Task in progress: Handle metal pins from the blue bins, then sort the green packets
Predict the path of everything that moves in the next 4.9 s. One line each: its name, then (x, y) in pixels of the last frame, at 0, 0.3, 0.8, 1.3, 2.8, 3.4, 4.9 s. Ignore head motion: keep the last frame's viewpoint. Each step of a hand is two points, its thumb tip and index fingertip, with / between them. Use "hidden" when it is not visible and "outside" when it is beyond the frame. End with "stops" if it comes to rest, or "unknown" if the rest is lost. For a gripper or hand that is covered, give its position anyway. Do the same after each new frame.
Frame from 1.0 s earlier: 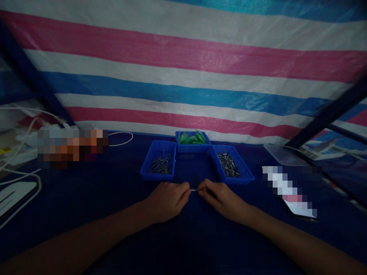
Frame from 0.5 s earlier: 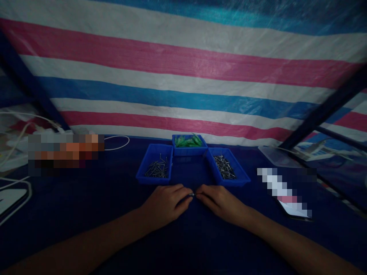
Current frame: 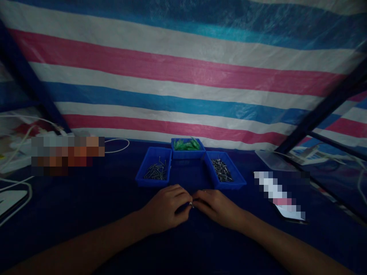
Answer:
thin silver metal pin: (191, 203) (192, 203) (191, 201) (191, 201) (192, 201) (192, 201) (193, 196)
left hand: (189, 206)/(191, 206) (188, 206)/(185, 206) (182, 206)/(179, 208) (182, 204)/(179, 206) (185, 202)/(184, 203) (184, 203)/(181, 206) (184, 199)/(183, 201)
right hand: (194, 205)/(192, 205) (195, 205)/(193, 205) (198, 201)/(197, 202) (198, 203)/(197, 203) (198, 203)/(197, 205) (200, 203)/(196, 203) (202, 197)/(199, 199)

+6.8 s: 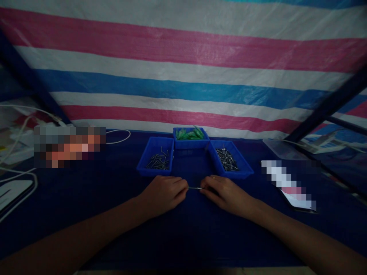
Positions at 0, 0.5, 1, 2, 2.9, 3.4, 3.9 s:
thin silver metal pin: (195, 188) (194, 188) (195, 188) (195, 187) (195, 190) (206, 170) hidden
left hand: (186, 190)/(184, 193) (184, 190)/(183, 194) (184, 189)/(182, 192) (186, 190)/(183, 193) (189, 191)/(187, 192) (184, 192)/(181, 193) (185, 187)/(179, 177)
right hand: (202, 191)/(203, 192) (201, 191)/(201, 191) (202, 192)/(202, 193) (203, 189)/(201, 191) (201, 193)/(198, 193) (216, 174)/(211, 173) (217, 175)/(210, 172)

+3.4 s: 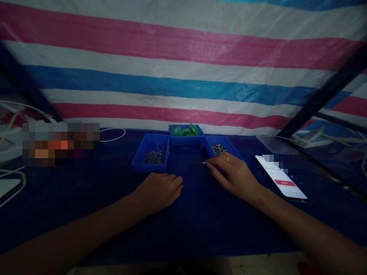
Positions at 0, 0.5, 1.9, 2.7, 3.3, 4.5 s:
thin silver metal pin: (201, 163) hidden (181, 164) (194, 189) (194, 188) (195, 195)
left hand: (180, 186)/(177, 187) (180, 182)/(175, 172) (183, 182)/(181, 170) (189, 198)/(188, 193) (190, 190)/(187, 190) (189, 199)/(191, 200)
right hand: (211, 167)/(206, 166) (211, 168)/(205, 165) (201, 197)/(196, 196) (199, 190)/(198, 190) (199, 192)/(199, 193) (198, 197)/(201, 195)

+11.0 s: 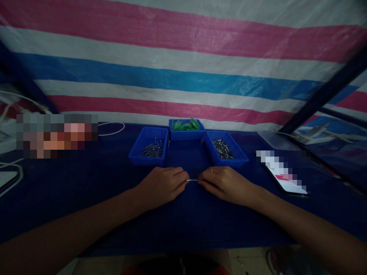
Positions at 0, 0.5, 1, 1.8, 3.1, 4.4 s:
right hand: (201, 183)/(201, 185) (201, 186)/(202, 188) (201, 183)/(202, 186) (200, 184)/(198, 183) (200, 190)/(194, 189) (238, 209)/(226, 189)

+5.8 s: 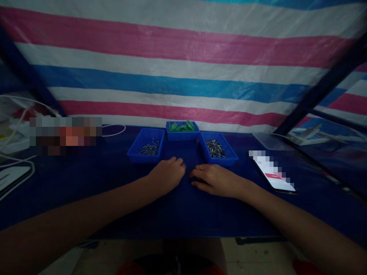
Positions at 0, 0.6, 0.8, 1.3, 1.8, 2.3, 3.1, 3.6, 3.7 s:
thin silver metal pin: hidden (188, 174) (190, 178) (187, 175) (186, 174) (187, 178) (187, 181) stops
left hand: (179, 170)/(181, 169) (183, 180)/(186, 183) (184, 184)/(187, 186) (181, 177)/(177, 178) (180, 175)/(177, 177) (185, 179)/(182, 178) (186, 182)/(189, 183) (183, 181)/(182, 182) (185, 183)/(183, 183)
right hand: (193, 183)/(190, 180) (192, 179)/(187, 173) (191, 180)/(191, 182) (190, 178)/(189, 178) (190, 178)/(188, 176) (190, 181)/(189, 182) stops

